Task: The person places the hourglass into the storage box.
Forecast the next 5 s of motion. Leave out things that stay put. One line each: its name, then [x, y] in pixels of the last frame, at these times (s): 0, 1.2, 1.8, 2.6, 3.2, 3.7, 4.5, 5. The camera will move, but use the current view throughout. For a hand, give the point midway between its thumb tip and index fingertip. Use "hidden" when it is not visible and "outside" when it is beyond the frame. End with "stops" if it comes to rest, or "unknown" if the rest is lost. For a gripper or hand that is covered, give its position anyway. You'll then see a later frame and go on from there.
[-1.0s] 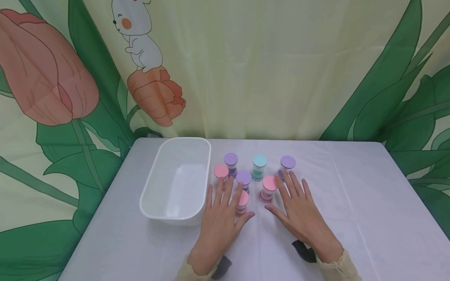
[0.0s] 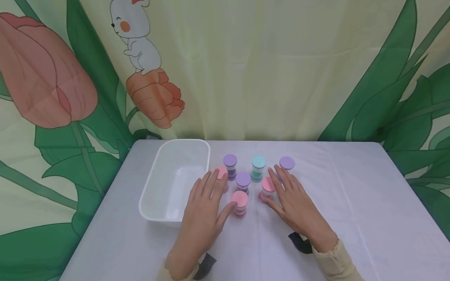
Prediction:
pink hourglass: [266, 190] [266, 190] [266, 190] [266, 190] [266, 190] [267, 189] [267, 174] [262, 165]
left hand: [233, 190] [179, 176] [162, 171] [155, 169] [150, 172] stops
right hand: [269, 186] [267, 183] [265, 185] [265, 188] [265, 185] [267, 183] [266, 170] [262, 160]

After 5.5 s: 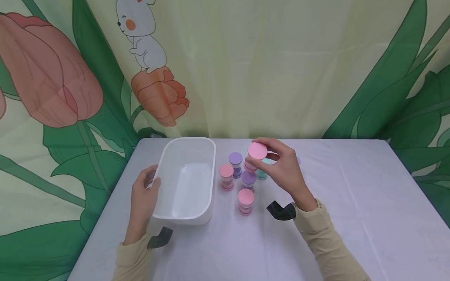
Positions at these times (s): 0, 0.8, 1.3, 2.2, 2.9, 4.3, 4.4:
pink hourglass: [255, 157] [229, 147] [209, 145] [195, 148] [188, 151] [188, 162] [188, 162]
right hand: [253, 152] [224, 143] [202, 141] [185, 143] [178, 147] [181, 159] [181, 159]

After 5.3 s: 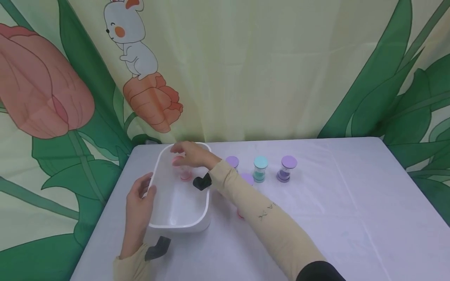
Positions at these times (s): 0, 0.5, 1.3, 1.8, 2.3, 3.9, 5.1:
right hand: [173, 158] [175, 156] [196, 152] [209, 151] [229, 148] [270, 151] [285, 159]

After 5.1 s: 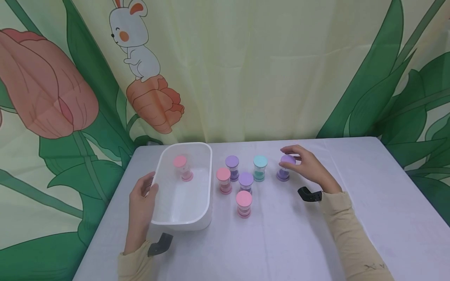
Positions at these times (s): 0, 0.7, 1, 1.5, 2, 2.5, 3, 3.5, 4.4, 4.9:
purple hourglass: [285, 168] [285, 167] [285, 167] [284, 166] [280, 159] [275, 155] [273, 150] [271, 146] [256, 140] [247, 139]
right hand: [284, 158] [284, 162] [284, 162] [283, 161] [279, 153] [276, 148] [271, 144] [269, 140] [255, 134] [245, 133]

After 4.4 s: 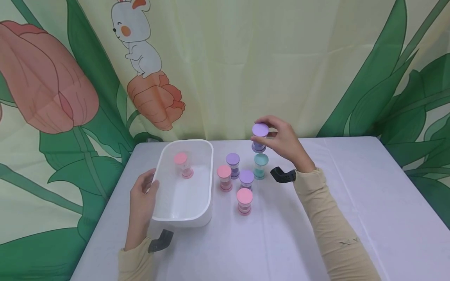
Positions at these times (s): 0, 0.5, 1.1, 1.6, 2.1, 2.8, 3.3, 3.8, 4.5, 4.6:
purple hourglass: [259, 137] [250, 136] [240, 135] [231, 134] [223, 135] [212, 138] [205, 140] [199, 144] [193, 148] [192, 149]
right hand: [256, 132] [247, 131] [236, 130] [227, 128] [217, 130] [205, 132] [198, 134] [191, 138] [184, 143] [184, 145]

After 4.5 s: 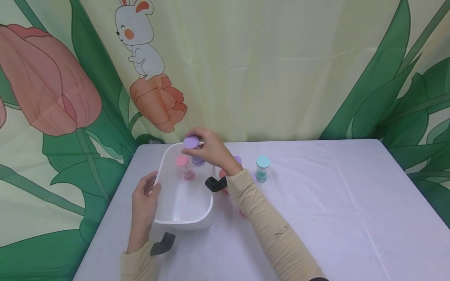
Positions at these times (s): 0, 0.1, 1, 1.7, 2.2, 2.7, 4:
purple hourglass: [195, 151] [194, 151] [193, 157] [193, 160] [195, 161] [196, 165] [200, 167]
right hand: [186, 146] [186, 147] [184, 152] [186, 156] [189, 158] [193, 163] [199, 153]

